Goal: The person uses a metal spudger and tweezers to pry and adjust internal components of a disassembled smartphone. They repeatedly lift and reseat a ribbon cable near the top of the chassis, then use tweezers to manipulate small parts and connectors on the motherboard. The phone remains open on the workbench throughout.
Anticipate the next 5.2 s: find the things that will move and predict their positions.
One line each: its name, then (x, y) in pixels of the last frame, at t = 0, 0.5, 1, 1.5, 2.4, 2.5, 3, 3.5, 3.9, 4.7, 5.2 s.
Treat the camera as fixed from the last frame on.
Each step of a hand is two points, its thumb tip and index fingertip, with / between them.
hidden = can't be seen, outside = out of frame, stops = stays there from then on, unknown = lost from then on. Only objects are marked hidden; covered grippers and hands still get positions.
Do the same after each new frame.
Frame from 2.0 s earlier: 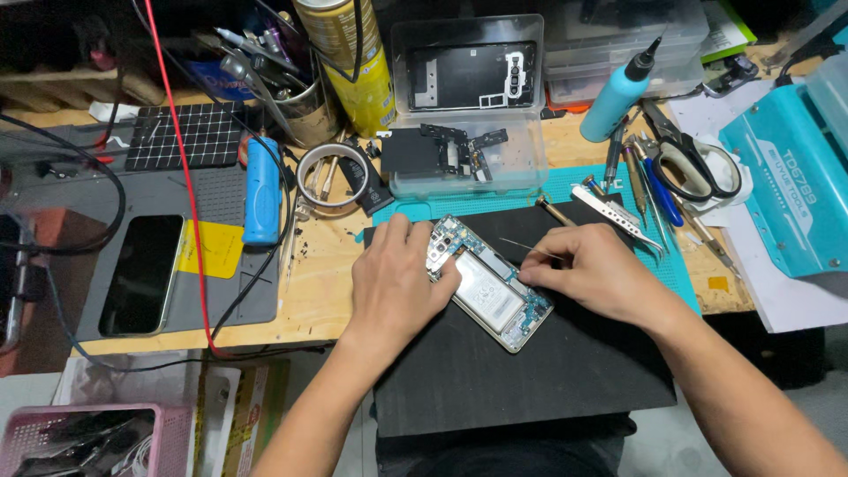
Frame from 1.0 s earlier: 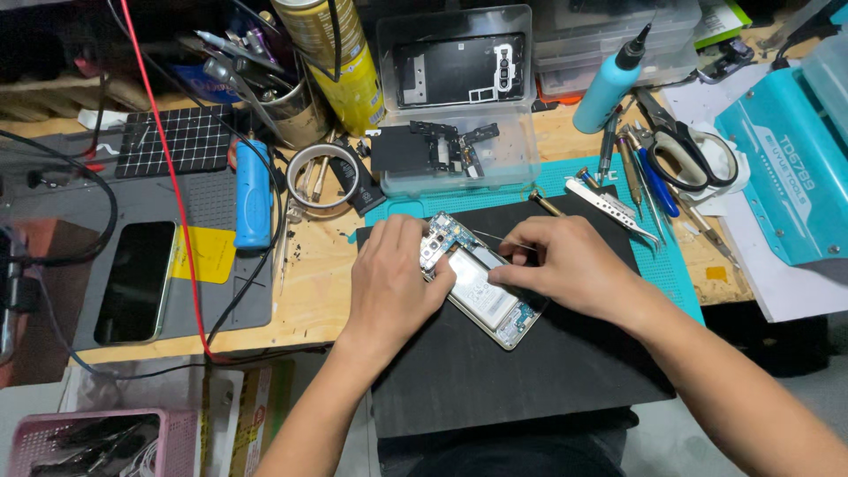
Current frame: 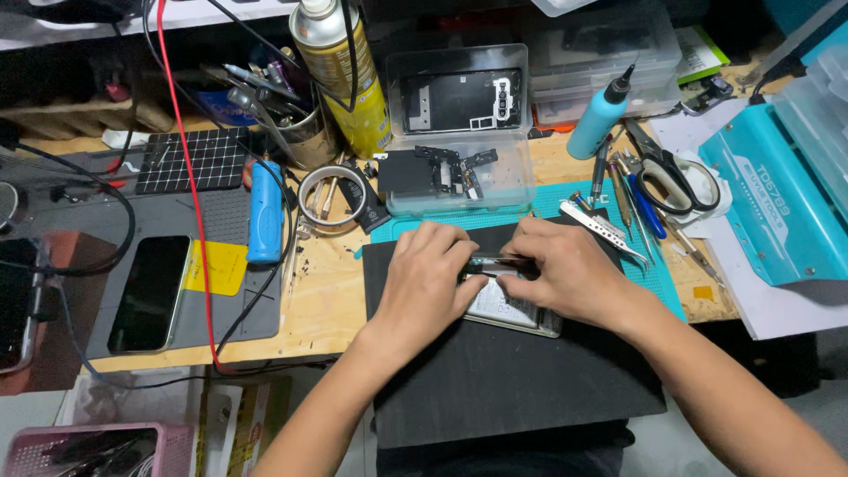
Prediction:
opened smartphone with exposed battery: (493, 299) (489, 300) (492, 296) (485, 284) (483, 282) (483, 282) (483, 282) (487, 290) stops
flat metal spudger: (498, 257) (500, 268) (605, 221) (641, 233) (629, 243) (629, 242) (627, 240) (615, 242) (605, 248) (592, 215) (591, 216)
left hand: (483, 283)/(476, 249) (487, 285)/(484, 262) (489, 280)/(486, 261) (473, 272)/(466, 256) (472, 272)/(464, 258) (472, 272)/(464, 257) (473, 271)/(462, 254) (477, 276)/(469, 261) (476, 280)/(478, 265) stops
right hand: (506, 284)/(512, 261) (503, 287)/(502, 266) (603, 204)/(571, 227) (592, 241)/(588, 234) (580, 246)/(583, 239) (579, 247)/(582, 240) (579, 245)/(581, 237) (569, 249)/(566, 242) (564, 260)/(559, 255) (556, 242)/(556, 246) (556, 245)/(557, 249)

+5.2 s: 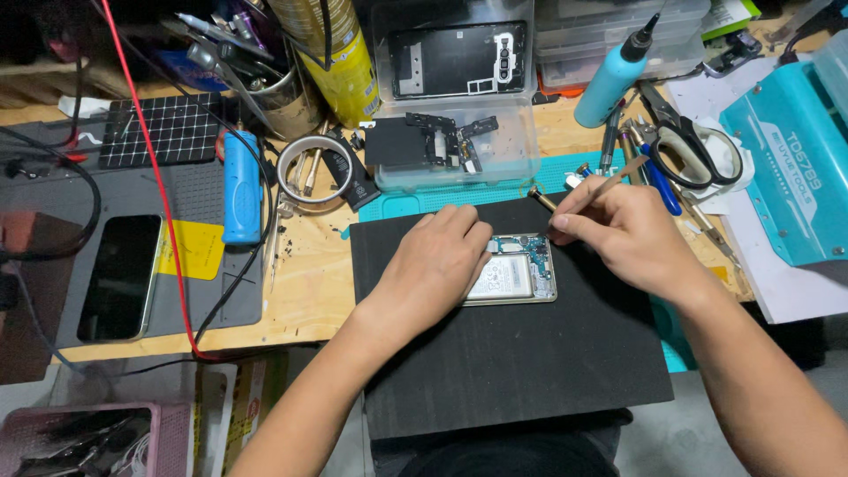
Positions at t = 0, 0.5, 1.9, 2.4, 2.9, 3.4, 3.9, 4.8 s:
opened smartphone with exposed battery: (493, 273) (493, 272) (513, 269) stops
flat metal spudger: (600, 189) (608, 212) (587, 249) (634, 235) (640, 228) (624, 245) (579, 251) (627, 240)
right hand: (561, 221)/(562, 225) (565, 230)/(560, 229) (554, 251)/(547, 236) (586, 231)/(582, 216) (596, 230)/(589, 219) (585, 239)/(576, 226) (568, 259)/(558, 242) (586, 229)/(583, 215)

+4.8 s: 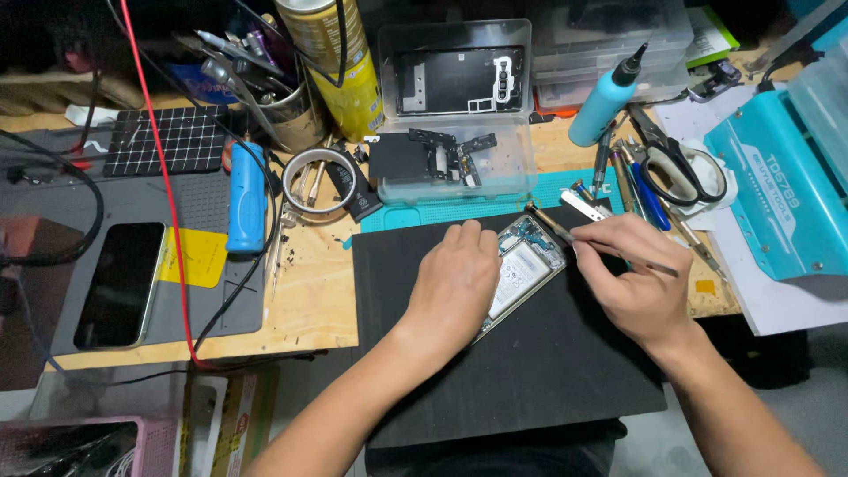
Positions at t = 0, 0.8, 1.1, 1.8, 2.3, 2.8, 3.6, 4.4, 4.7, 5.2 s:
opened smartphone with exposed battery: (507, 276) (505, 277) (507, 279) (508, 279) (510, 276) (511, 278) (506, 283) (499, 258) (480, 273) (467, 280)
flat metal spudger: (619, 254) (590, 248) (562, 256) (562, 239) (599, 218) (593, 226) (614, 259) (647, 250) (607, 207) (500, 219)
left hand: (494, 264)/(487, 255) (494, 265)/(484, 256) (484, 267)/(484, 258) (497, 263)/(481, 246) (491, 265)/(486, 258) (492, 258)/(485, 252) (497, 260)/(484, 246) (483, 247)/(499, 225) (471, 260)/(469, 248) (461, 269)/(465, 240)
right hand: (580, 243)/(577, 230) (561, 239)/(556, 227) (552, 249)/(546, 236) (551, 238)/(547, 227) (561, 216)/(555, 212) (555, 221)/(552, 215) (578, 257)/(569, 243) (596, 243)/(592, 232) (580, 213)/(560, 236) (492, 245)/(496, 237)

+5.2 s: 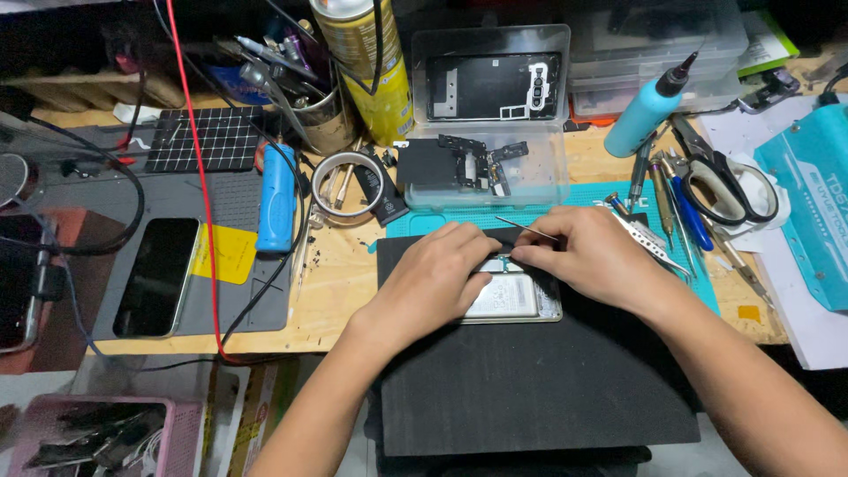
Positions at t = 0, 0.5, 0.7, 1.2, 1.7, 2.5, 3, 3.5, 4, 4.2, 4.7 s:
opened smartphone with exposed battery: (493, 291) (492, 290) (496, 289) (498, 291) (499, 289) (497, 290) (502, 288) (529, 293) stops
flat metal spudger: (530, 229) (537, 221) (576, 220) (517, 235) (551, 204) (640, 240) (630, 263) (637, 248) (637, 250) (633, 253) (623, 264)
left hand: (487, 279)/(493, 251) (473, 276)/(498, 248) (474, 278)/(494, 256) (491, 276)/(482, 262) (496, 277)/(486, 261) (495, 273)/(486, 260) (487, 272)/(485, 268) (509, 265)/(489, 263) (514, 274)/(493, 266) stops
right hand: (520, 256)/(524, 247) (528, 246)/(537, 242) (558, 242)/(560, 234) (514, 250)/(530, 245) (547, 221)/(542, 227) (597, 249)/(587, 247) (585, 267)/(577, 249) (599, 249)/(591, 236) (597, 247)/(598, 236) (593, 250)/(595, 239) (588, 253)/(587, 242)

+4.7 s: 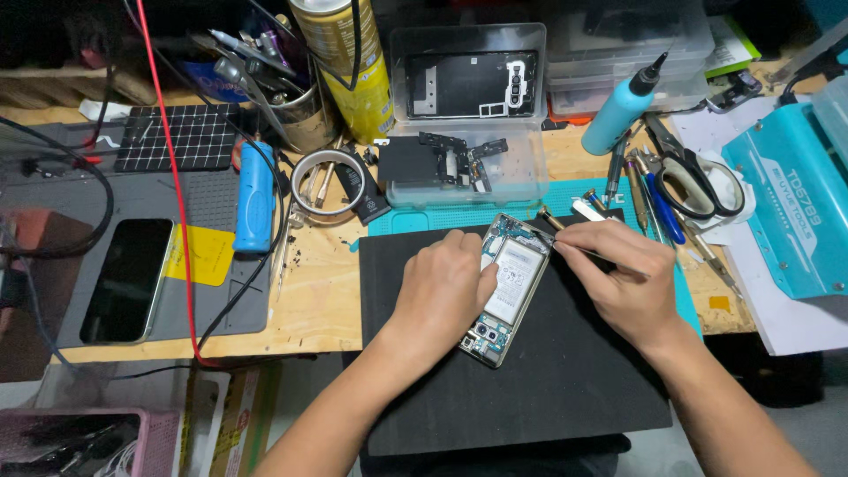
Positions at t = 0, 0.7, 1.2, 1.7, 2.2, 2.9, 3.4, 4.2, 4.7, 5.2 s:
flat metal spudger: (599, 258) (604, 242) (600, 242) (597, 229) (596, 241) (605, 224) (609, 253) (625, 285) (615, 286) (615, 285)
left hand: (492, 269)/(471, 263) (491, 274)/(475, 270) (488, 272)/(469, 266) (492, 273)/(474, 270) (489, 272)/(470, 268) (484, 270)/(465, 265) (498, 286)/(484, 278) (498, 285)/(484, 274) (496, 282)/(486, 277) (494, 279)/(484, 273)
right hand: (566, 248)/(565, 237) (567, 237)/(566, 228) (561, 237)/(560, 227) (558, 227)/(556, 222) (562, 237)/(561, 228) (570, 226)/(567, 224) (567, 243)/(570, 243) (583, 265)/(590, 269) (575, 266)/(585, 269) (575, 268)/(584, 270)

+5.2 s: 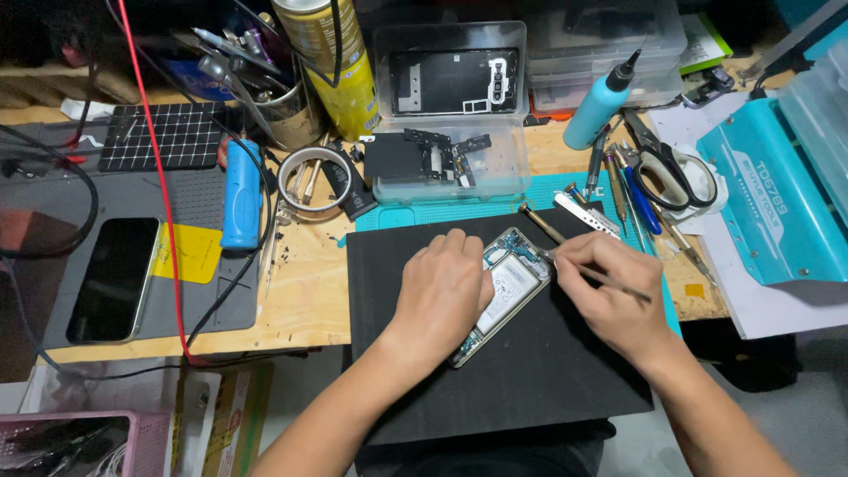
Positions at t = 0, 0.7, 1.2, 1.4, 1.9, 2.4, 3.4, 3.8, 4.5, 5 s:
opened smartphone with exposed battery: (497, 295) (498, 295) (494, 295) (496, 295) (485, 288) (482, 301) (490, 303) (499, 270) (493, 274) (481, 272)
flat metal spudger: (596, 276) (604, 281) (607, 278) (607, 276) (631, 280) (590, 278) (574, 260) (622, 249) (578, 277) (581, 277)
left hand: (480, 272)/(471, 266) (487, 277)/(470, 266) (486, 272)/(469, 266) (488, 274)/(474, 268) (478, 268)/(477, 264) (487, 283)/(483, 276) (490, 282)/(485, 267) (482, 268)/(487, 256) (469, 294)/(487, 261) (454, 291)/(466, 259)
right hand: (558, 260)/(566, 261) (567, 265)/(570, 268) (569, 264)/(569, 264) (568, 261)/(572, 264) (589, 256)/(595, 256) (552, 277)/(549, 270) (546, 266)/(544, 260) (577, 245)/(572, 232) (538, 270)/(535, 255) (540, 269)/(536, 256)

